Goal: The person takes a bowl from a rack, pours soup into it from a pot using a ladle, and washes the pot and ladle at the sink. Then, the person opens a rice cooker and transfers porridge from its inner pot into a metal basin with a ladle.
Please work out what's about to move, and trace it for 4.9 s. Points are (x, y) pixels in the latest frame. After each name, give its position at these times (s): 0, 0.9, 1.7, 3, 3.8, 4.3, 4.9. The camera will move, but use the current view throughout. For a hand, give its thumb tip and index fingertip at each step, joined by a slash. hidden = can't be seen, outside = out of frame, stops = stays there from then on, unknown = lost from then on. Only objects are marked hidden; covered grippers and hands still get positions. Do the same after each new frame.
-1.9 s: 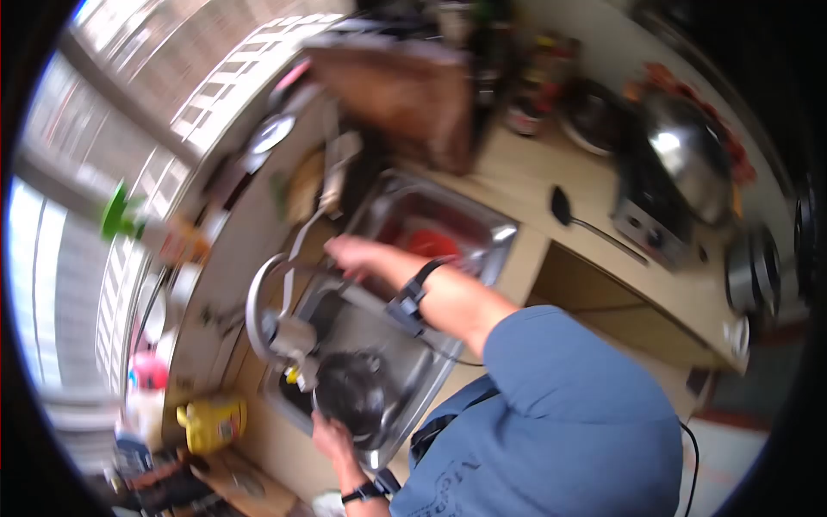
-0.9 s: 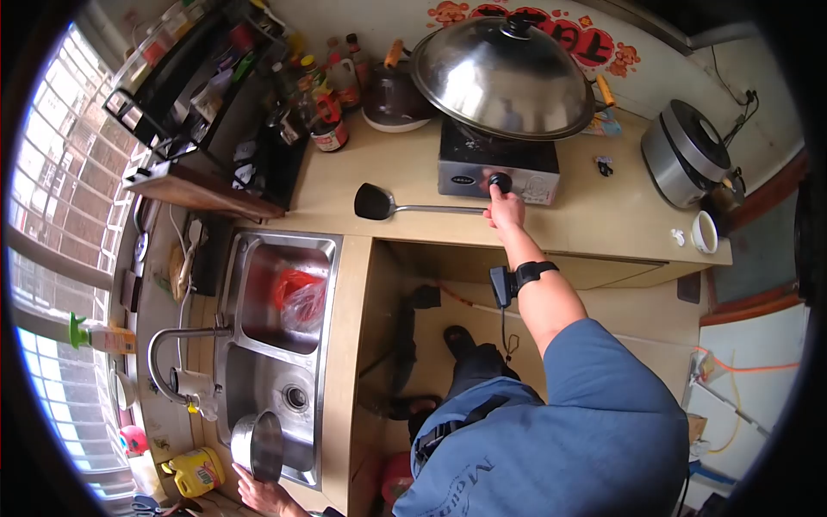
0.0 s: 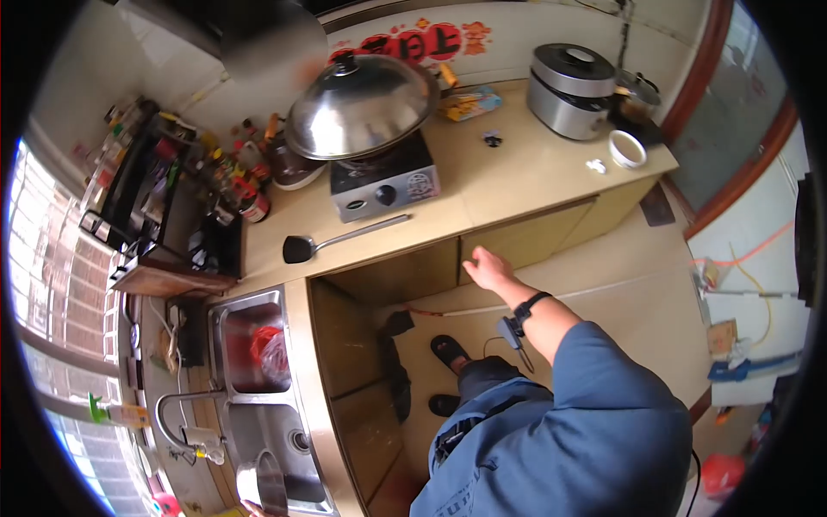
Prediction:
stainless steel basin: (262, 483) (527, 187) (535, 170) stops
left hand: (260, 505)/(242, 500) (512, 206)/(519, 219) (391, 372)/(400, 373) (379, 244)/(390, 248) (384, 199)/(391, 203) (416, 260)/(410, 268) (504, 352)/(505, 368)
right hand: (468, 264)/(479, 257) (600, 250)/(598, 249) (340, 63)/(339, 52) (371, 44)/(367, 32) (655, 133)/(647, 128) (613, 118)/(621, 106) (572, 59)/(576, 49)

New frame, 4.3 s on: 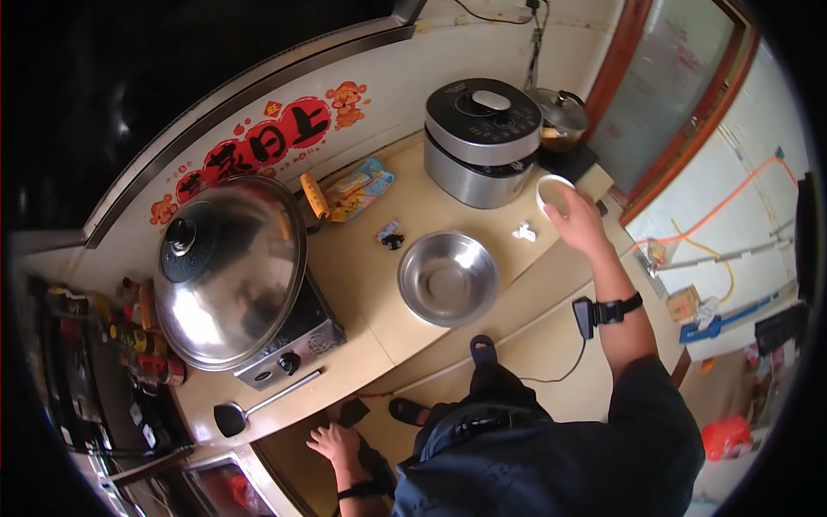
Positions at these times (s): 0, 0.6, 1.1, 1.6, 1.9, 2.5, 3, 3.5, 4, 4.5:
black and silver rice cooker lid: (482, 116) (479, 121) (481, 104) (456, 277) (381, 451) (431, 461) (511, 357) (634, 275) (662, 269) (641, 206)
left hand: (347, 410)/(344, 413) (465, 461)/(471, 469) (476, 469)/(481, 475) (424, 483)/(431, 484) (445, 506)/(451, 503) (500, 501)/(510, 497) (376, 484)/(384, 487) (484, 373)/(485, 373) (529, 326)/(525, 329) (560, 300)/(554, 307)
right hand: (551, 209)/(561, 184) (481, 107)/(484, 89) (494, 84)/(492, 65) (488, 260)/(456, 228) (392, 462)/(342, 454) (452, 474)/(398, 473) (537, 370)/(533, 333) (653, 275)/(656, 246) (680, 268)/(687, 246) (657, 202)/(657, 183)

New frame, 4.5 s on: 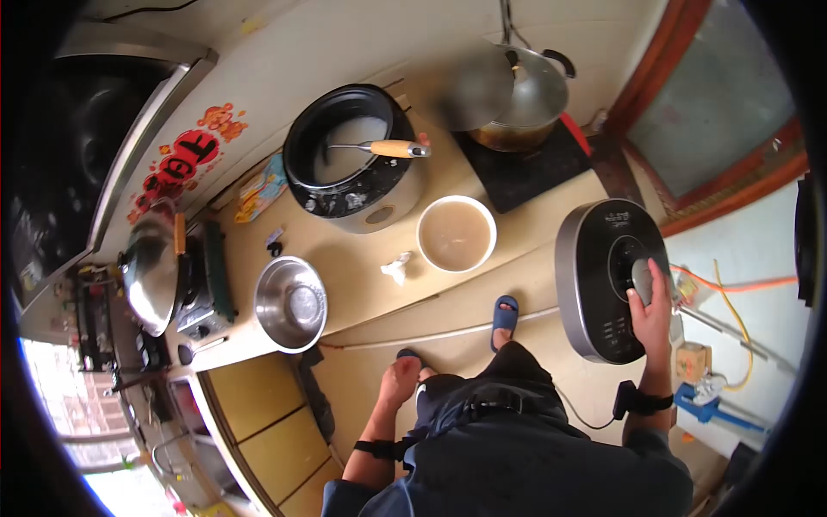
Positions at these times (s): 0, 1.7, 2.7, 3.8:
stainless steel basin: (291, 304) (241, 475) (246, 347) (216, 439)
black and silver rice cooker lid: (614, 280) (374, 344) (420, 314) (217, 437)
left hand: (416, 363)/(415, 364) (252, 490)/(255, 493) (315, 321)/(332, 327) (373, 500)/(382, 495)
right hand: (636, 294)/(652, 260) (401, 362)/(381, 319) (472, 333)/(452, 276) (212, 429)/(190, 420)

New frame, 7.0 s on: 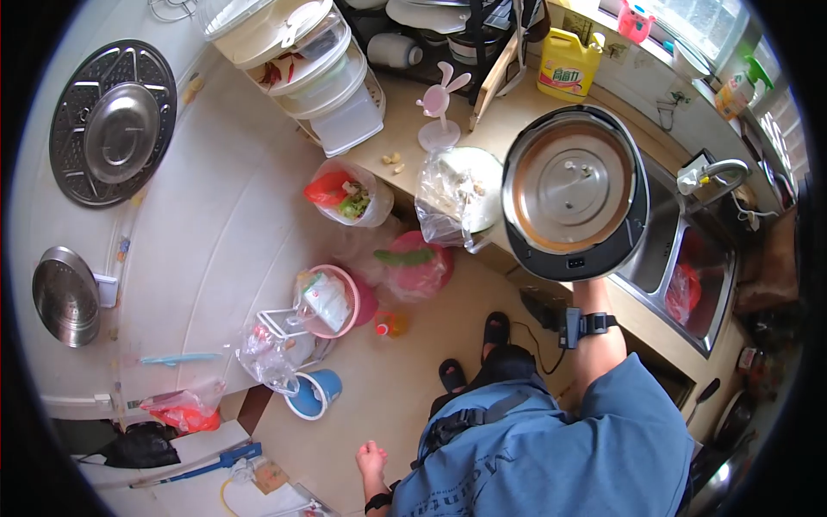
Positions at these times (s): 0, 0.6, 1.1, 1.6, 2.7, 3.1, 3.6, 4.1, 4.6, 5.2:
black and silver rice cooker lid: hidden (554, 207) (536, 220) (534, 218) (575, 254) stops
left hand: (370, 441)/(377, 444) (378, 427)/(383, 431) (384, 448)/(391, 454) (379, 436)/(385, 442) (395, 346)/(387, 348) (492, 412)/(481, 411) outside (525, 457)/(527, 454) (539, 508)/(539, 499) outside

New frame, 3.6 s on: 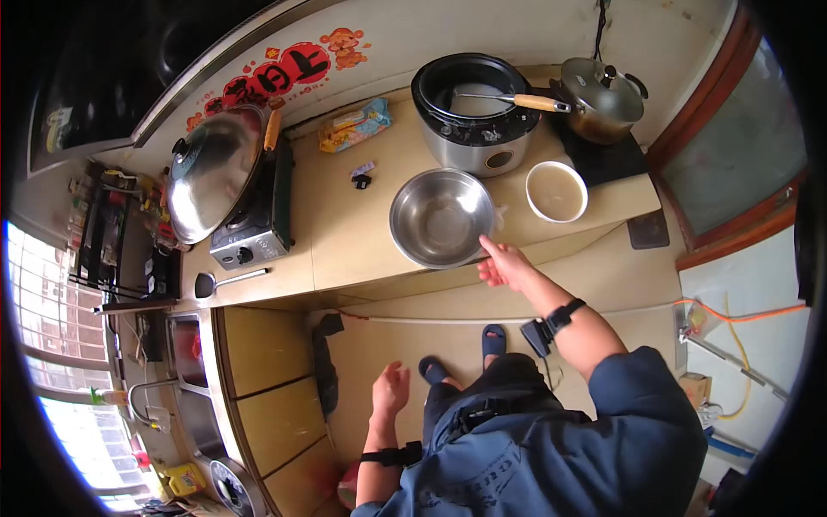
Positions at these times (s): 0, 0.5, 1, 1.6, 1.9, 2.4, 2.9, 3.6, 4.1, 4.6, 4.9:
stainless steel basin: (442, 218) (580, 294) (558, 328) (422, 209) (430, 211) stops
rice cooker inner pot: (472, 93) (472, 93) (472, 93) (472, 93) (472, 93) (474, 93) (476, 82) (374, 104) (328, 192) (338, 185) (348, 182)
ladle with wooden handle: (507, 98) (507, 98) (507, 98) (507, 98) (507, 98) (507, 86) (510, 79) (420, 132) (354, 245) (374, 226) (403, 217)
left hand: (405, 369)/(398, 364) (362, 390)/(359, 390) (384, 331)/(382, 336) (361, 189)/(369, 195) (423, 99)/(419, 111) (428, 103)/(418, 108) (431, 87)/(427, 95) (308, 101)/(304, 114) (274, 184)/(271, 193) (284, 178)/(280, 185) (294, 174)/(289, 182)
right hand: (481, 243)/(481, 256) (598, 322)/(588, 325) (588, 365)/(587, 368) (473, 231)/(491, 216) (532, 109)/(542, 106) (535, 74)/(529, 82) (540, 68)/(528, 72) (506, 153)/(462, 127) (397, 250)/(371, 245) (434, 294)/(415, 285) (453, 265)/(439, 234)

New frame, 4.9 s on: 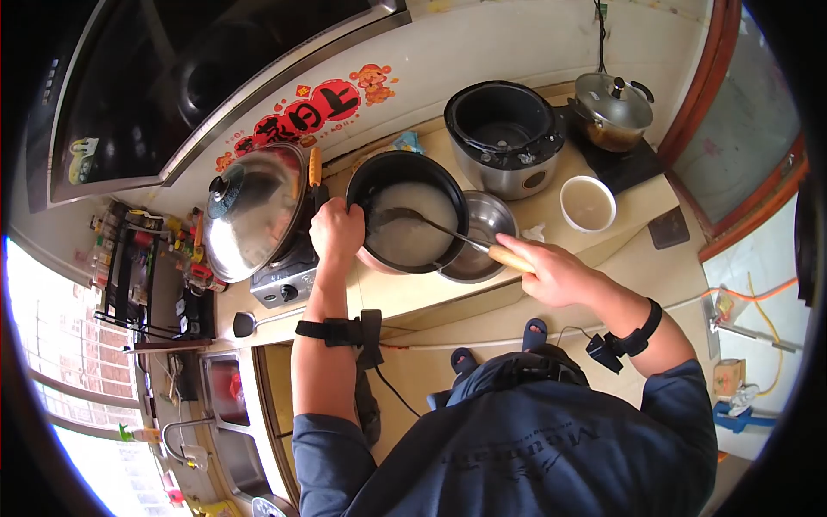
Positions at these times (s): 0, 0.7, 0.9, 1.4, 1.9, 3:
rice cooker inner pot: (407, 212) (423, 198) (424, 199) (419, 199) (424, 201) (446, 188)
ladle with wooden handle: (465, 240) (484, 213) (488, 210) (494, 218) (494, 220) (479, 226)
left hand: (353, 207)/(347, 216) (369, 186)/(357, 199) (372, 186)/(361, 198) (376, 182)/(365, 188) (390, 186)/(383, 183) (417, 193)/(418, 191)
right hand: (519, 278)/(501, 252) (544, 255)/(535, 222) (545, 252)/(538, 219) (548, 260)/(543, 225) (542, 262)/(539, 233) (532, 263)/(522, 237)

